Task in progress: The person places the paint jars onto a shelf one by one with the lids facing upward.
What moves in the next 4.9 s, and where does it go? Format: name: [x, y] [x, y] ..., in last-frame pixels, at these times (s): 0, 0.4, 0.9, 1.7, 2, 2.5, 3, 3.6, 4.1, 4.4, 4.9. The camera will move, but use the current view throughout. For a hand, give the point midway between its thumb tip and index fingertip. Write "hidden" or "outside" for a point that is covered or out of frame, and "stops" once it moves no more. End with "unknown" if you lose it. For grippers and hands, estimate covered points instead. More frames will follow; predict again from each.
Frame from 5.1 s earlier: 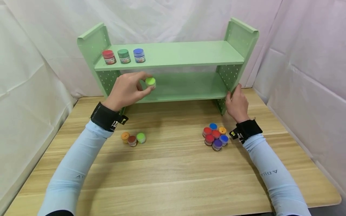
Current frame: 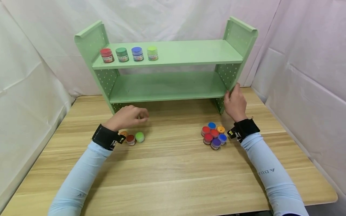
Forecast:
lime green paint jar: [140, 137] [140, 137] [140, 138] [143, 134] [144, 131] [145, 126] [143, 124] [143, 124] [146, 111] [148, 100] [153, 81]
left hand: [148, 121] [144, 133] [141, 138] [144, 135] [146, 131] [147, 126] [145, 123] [144, 124] [148, 111] [149, 100] [154, 80]

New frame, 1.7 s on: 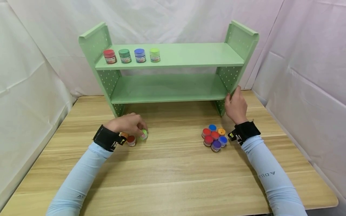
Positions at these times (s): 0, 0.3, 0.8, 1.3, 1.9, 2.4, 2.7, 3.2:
lime green paint jar: [144, 134] [145, 131] [146, 127] [144, 125] [144, 124] [147, 112] [150, 101] [155, 82]
left hand: [145, 136] [147, 132] [148, 127] [146, 124] [145, 125] [149, 112] [151, 101] [156, 82]

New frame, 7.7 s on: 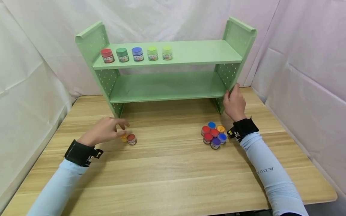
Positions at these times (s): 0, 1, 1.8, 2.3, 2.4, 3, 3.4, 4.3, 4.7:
orange paint jar: [124, 137] [126, 133] [138, 124] [138, 124] [138, 123] [150, 106] [158, 93] [177, 62] [180, 56]
left hand: [127, 131] [126, 135] [137, 125] [140, 126] [139, 124] [152, 107] [159, 93] [179, 61] [183, 53]

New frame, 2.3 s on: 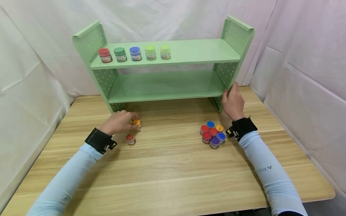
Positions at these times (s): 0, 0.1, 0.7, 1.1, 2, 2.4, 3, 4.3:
orange paint jar: [137, 124] [137, 123] [148, 106] [156, 93] [175, 61] [178, 55] [182, 52] [182, 52]
left hand: [139, 125] [138, 124] [150, 107] [158, 92] [177, 60] [181, 52] [184, 51] [185, 48]

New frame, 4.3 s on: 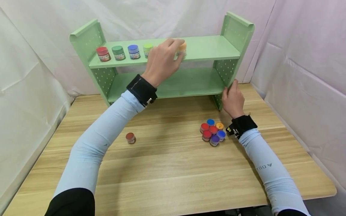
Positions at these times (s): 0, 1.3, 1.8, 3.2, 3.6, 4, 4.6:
brown paint jar: [131, 138] [131, 138] [131, 138] [130, 138] [136, 132] [143, 125] [146, 126]
left hand: [184, 46] [154, 87] [146, 109] [130, 137] [137, 132] [144, 125] [147, 129]

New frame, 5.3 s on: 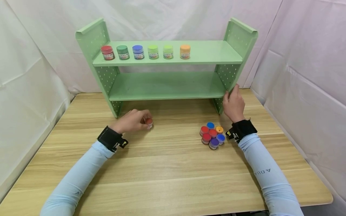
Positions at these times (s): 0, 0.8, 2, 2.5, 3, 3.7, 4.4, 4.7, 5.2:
brown paint jar: [149, 123] [153, 114] [174, 88] [184, 73] [197, 56] [201, 54] stops
left hand: [150, 125] [154, 115] [176, 89] [186, 73] [200, 56] [205, 53] [205, 52] [204, 52] [205, 55]

